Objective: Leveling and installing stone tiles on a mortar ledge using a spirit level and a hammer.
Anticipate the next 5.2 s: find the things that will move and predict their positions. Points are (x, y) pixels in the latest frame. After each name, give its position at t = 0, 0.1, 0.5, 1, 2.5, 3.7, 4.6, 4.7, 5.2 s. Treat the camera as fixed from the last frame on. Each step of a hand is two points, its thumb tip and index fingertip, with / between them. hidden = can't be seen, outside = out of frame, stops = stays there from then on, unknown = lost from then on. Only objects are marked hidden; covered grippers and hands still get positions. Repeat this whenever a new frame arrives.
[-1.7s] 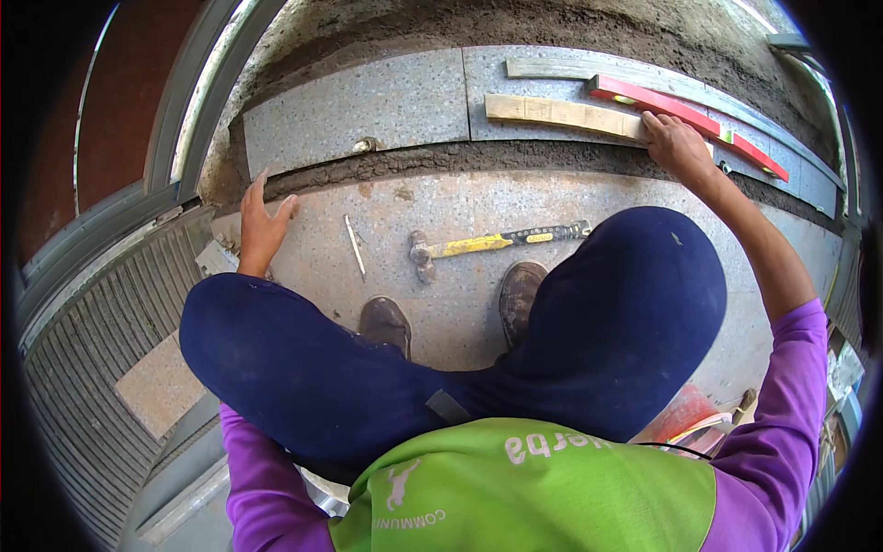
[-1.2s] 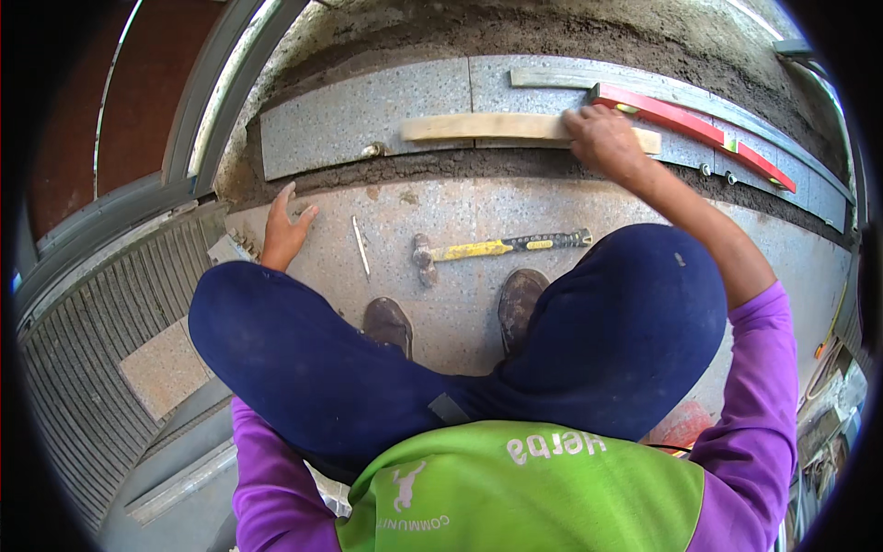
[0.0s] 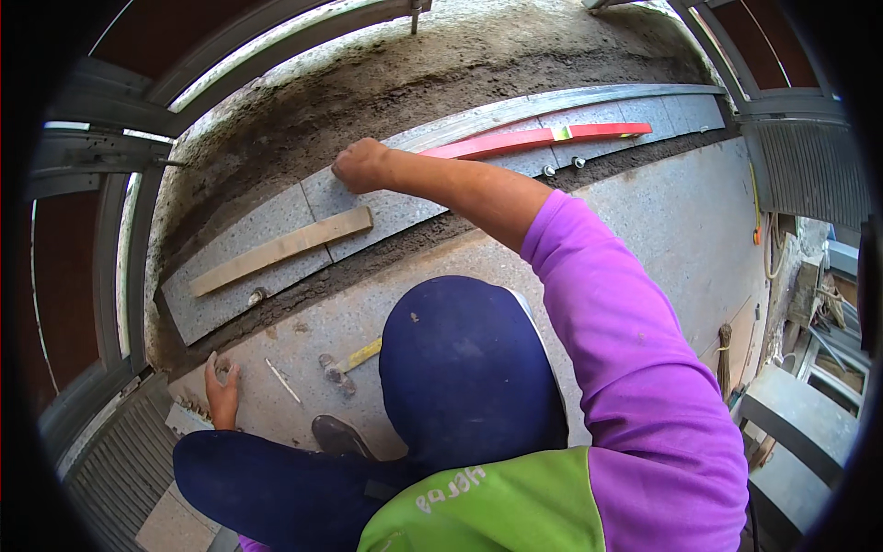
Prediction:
wooden block: (280, 248) (280, 248) (280, 248) (270, 248) (401, 138) (330, 174) (231, 244) (232, 241) (234, 237)
long metal straightedge: (545, 103) (539, 102) (565, 82) (527, 74) stops
yellow-handled hammer: (364, 355) (364, 355) (364, 355) (364, 355) (364, 355) (364, 355) (364, 355) (360, 352) (342, 355)
left hand: (235, 368)/(215, 352) (237, 370)/(218, 355) (241, 373)/(222, 359) (243, 371)/(225, 358) (238, 368)/(216, 358) (235, 320)/(214, 305) (219, 266)/(205, 240) stops
right hand: (351, 178)/(351, 176) (350, 177)/(351, 176) (345, 133)/(347, 131) (294, 249)/(296, 233) (441, 132)/(443, 120) (382, 157)/(375, 147) (303, 291)/(310, 270) (376, 336)/(375, 311) (368, 352)/(366, 340)

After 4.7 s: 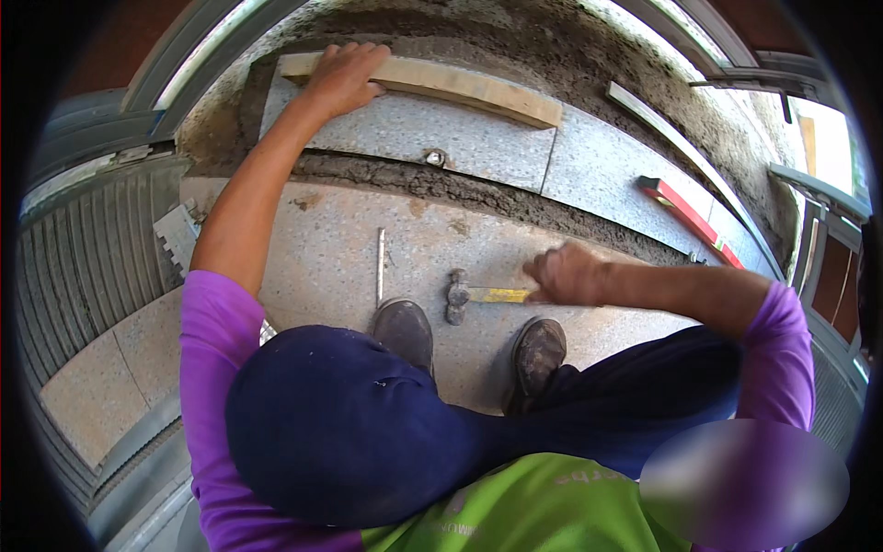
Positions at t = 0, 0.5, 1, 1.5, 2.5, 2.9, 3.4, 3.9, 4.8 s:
wooden block: (425, 77) (428, 76) (413, 75) (433, 77) (437, 76) (409, 94) (412, 116) (448, 139) (454, 77)
yellow-handled hammer: (517, 295) (505, 289) (496, 83) (477, 94) (508, 107) (585, 292) (577, 292) (588, 294) (588, 294)
left hand: (378, 83)/(389, 48) (373, 86)/(383, 52) (378, 85)/(386, 54) (368, 88)/(376, 49) (367, 88)/(378, 53) (356, 97)/(366, 59) (358, 120)/(370, 85) (393, 137)/(412, 107) (347, 86)/(346, 48)
right hand: (528, 286)/(534, 263) (522, 299)/(514, 284) (506, 109)/(513, 95) (482, 114)/(497, 114) (506, 131)/(516, 133) (575, 306)/(586, 308) (573, 303)/(585, 293) (570, 275)/(583, 263) (525, 96)/(519, 84)

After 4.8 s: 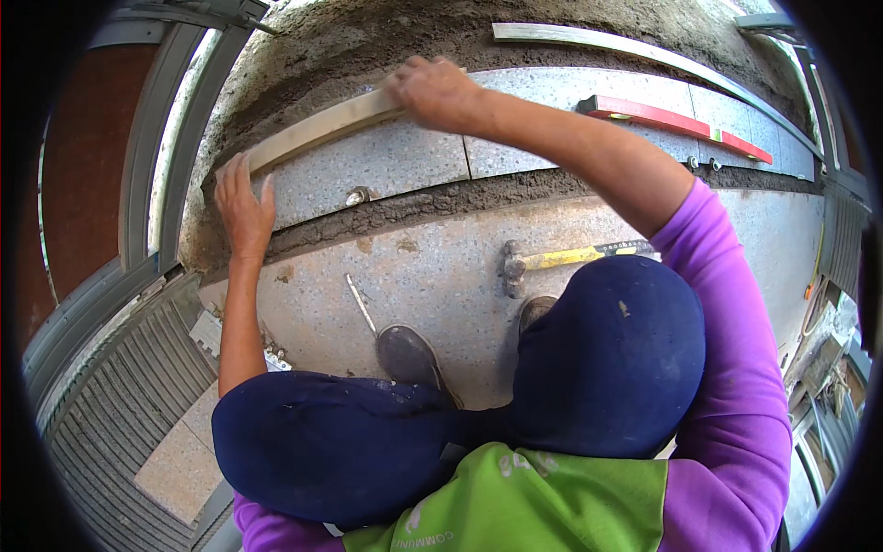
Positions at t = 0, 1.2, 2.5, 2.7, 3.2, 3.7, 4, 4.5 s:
wooden block: (338, 120) (555, 76) (316, 170) (319, 159) (340, 155) (343, 142) (336, 152) (336, 152)
red spirit level: (711, 132) (711, 132) (711, 132) (711, 132) (711, 132) (703, 133) (690, 119) (426, 89)
left hand: (267, 176)/(246, 151) (276, 189)/(255, 168) (229, 219)/(206, 213) (258, 209)/(230, 189) (306, 185)/(293, 150) (318, 168)/(305, 135) (465, 210)/(459, 170) (485, 213)/(475, 170)
right hand: (406, 97)/(400, 87) (572, 84)/(572, 67) (309, 190)/(312, 169) (316, 183)/(321, 152) (666, 88)/(646, 62) (698, 127)/(700, 123) (687, 112)/(690, 109) (457, 67)/(454, 60)

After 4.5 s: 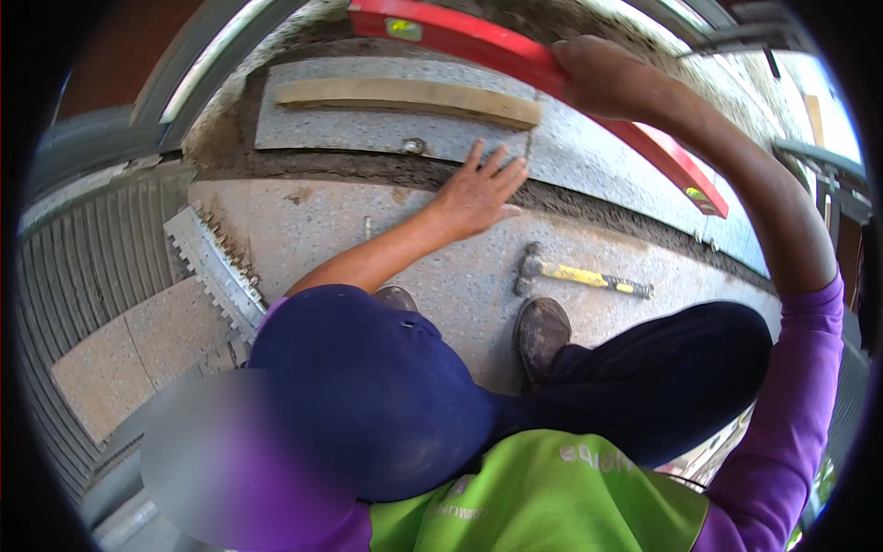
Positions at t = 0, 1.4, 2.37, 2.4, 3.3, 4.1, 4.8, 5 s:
red spirit level: (579, 81) (407, 80) stops
left hand: (519, 211)/(526, 171) (419, 169)/(403, 135) (374, 205)/(366, 179) (373, 205)/(365, 179) (384, 238)/(368, 223) (364, 260)/(351, 260) (377, 283)/(372, 280) (396, 269)/(394, 265)
right hand: (571, 79)/(566, 73) (492, 68)/(519, 48) (564, 143)/(573, 125) (563, 143)/(572, 126) (547, 149)/(555, 129) (641, 109)/(648, 107) (560, 285)/(566, 265) (563, 266)/(571, 247)

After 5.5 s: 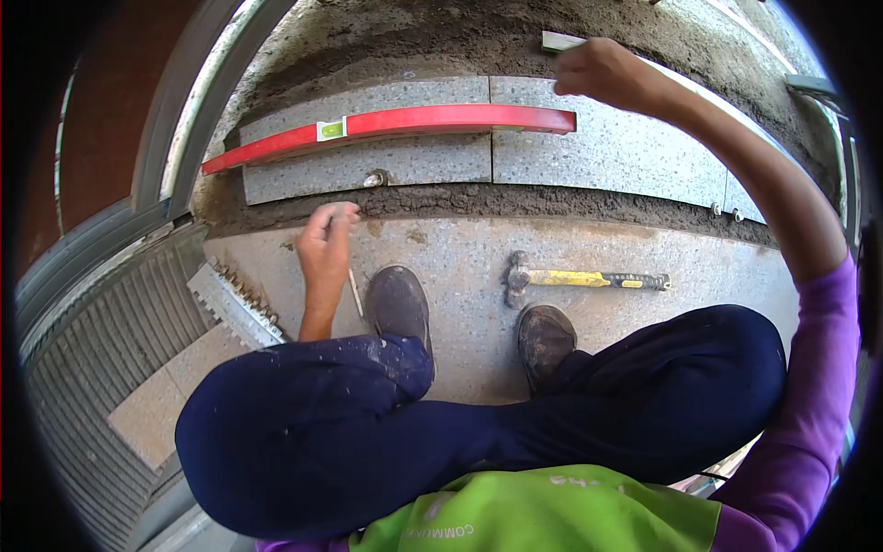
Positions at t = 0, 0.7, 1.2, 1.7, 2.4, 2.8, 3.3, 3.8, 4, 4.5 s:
red spirit level: (331, 130) (331, 130) (331, 130) (331, 130) (331, 130) (331, 130) (331, 130) (331, 130) (341, 128) (369, 118)
left hand: (347, 213)/(354, 209) (279, 205)/(286, 202) (312, 197)/(311, 191) (487, 215)/(494, 174) unknown
right hand: (558, 87)/(569, 89) (494, 83)/(521, 77) (500, 79)/(523, 81) (494, 78)/(518, 83) (499, 68)/(508, 71) (505, 72)/(497, 73) (514, 64)/(511, 64) (498, 117)/(510, 81) (524, 143)/(518, 95) (546, 130)/(535, 106)

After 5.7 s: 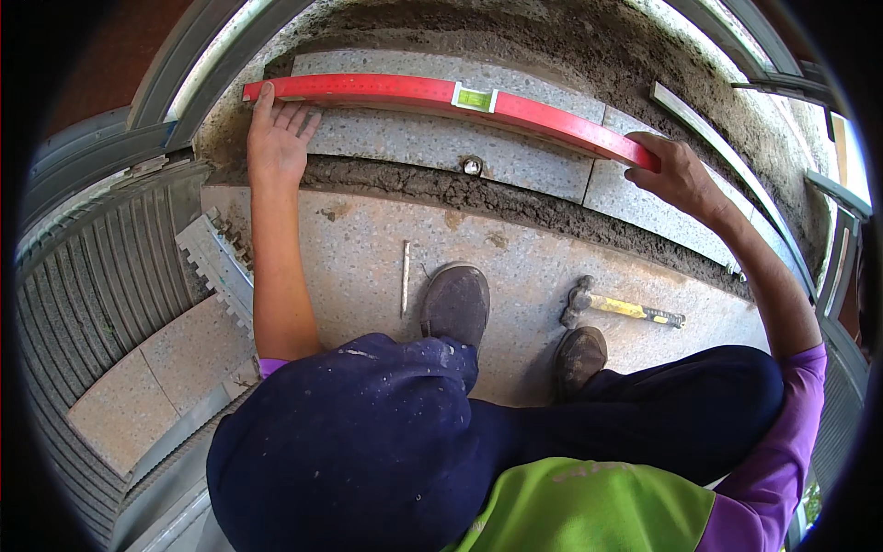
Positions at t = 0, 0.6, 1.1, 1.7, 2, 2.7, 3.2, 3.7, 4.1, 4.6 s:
left hand: (266, 86)/(285, 89) (269, 85)/(284, 88) (268, 85)/(284, 88) (252, 99)/(274, 107) (271, 124)/(276, 122) (359, 132)/(352, 115) (414, 161)/(395, 138) (405, 159)/(374, 134) (371, 154)/(341, 133) (331, 138)/(286, 122)
right hand: (634, 172)/(629, 141) (634, 167)/(627, 141) (635, 166)/(627, 143) (627, 168)/(623, 134) (625, 170)/(626, 129) (528, 142)/(547, 120) (547, 129)/(550, 112) (549, 127)/(556, 112) (558, 110)/(569, 74) (667, 114)/(664, 92)

